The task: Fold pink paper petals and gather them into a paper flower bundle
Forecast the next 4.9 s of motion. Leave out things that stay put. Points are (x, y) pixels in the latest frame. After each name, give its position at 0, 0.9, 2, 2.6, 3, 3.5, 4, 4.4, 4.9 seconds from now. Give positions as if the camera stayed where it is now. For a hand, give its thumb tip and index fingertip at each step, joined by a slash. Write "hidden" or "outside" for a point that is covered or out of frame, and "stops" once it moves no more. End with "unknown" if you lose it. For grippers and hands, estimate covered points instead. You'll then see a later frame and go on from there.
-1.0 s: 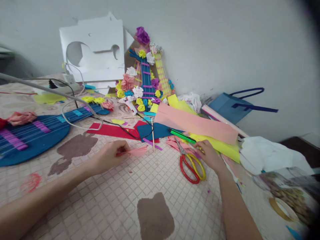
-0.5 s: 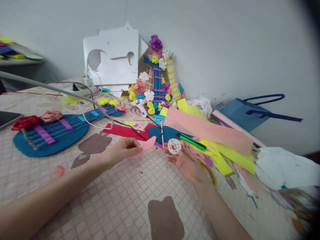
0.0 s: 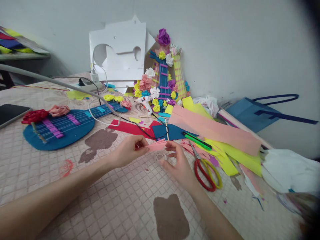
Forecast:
pleated pink paper petals: (155, 146) (148, 138) (149, 141) (151, 148) (152, 152) (153, 155) (154, 157) (153, 154) (152, 152)
small white spool: (162, 157) (160, 158) (160, 154) (161, 162) (161, 166) (160, 170) (160, 172) (160, 169) (160, 166)
left hand: (149, 149)/(146, 152) (148, 140)/(144, 143) (150, 144)/(155, 143) (151, 151)/(157, 150) (151, 154)/(151, 155) (152, 158)/(152, 158) (152, 159)/(152, 160) (153, 157)/(154, 157) (153, 153)/(152, 154)
right hand: (160, 160)/(166, 144) (165, 161)/(166, 158) (163, 164)/(159, 157) (170, 158)/(165, 152) (167, 163)/(164, 158) (165, 168)/(165, 163) (164, 170)/(164, 165) (165, 162)/(167, 163) (168, 161)/(166, 164)

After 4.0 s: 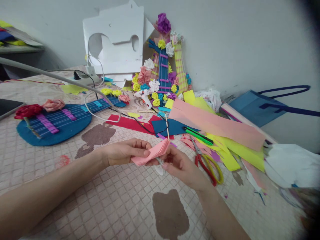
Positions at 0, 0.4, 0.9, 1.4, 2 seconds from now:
right hand: (163, 166)/(163, 160) (164, 157)/(166, 159) (167, 157)/(165, 160) (160, 160)/(157, 164) (158, 155)/(155, 159)

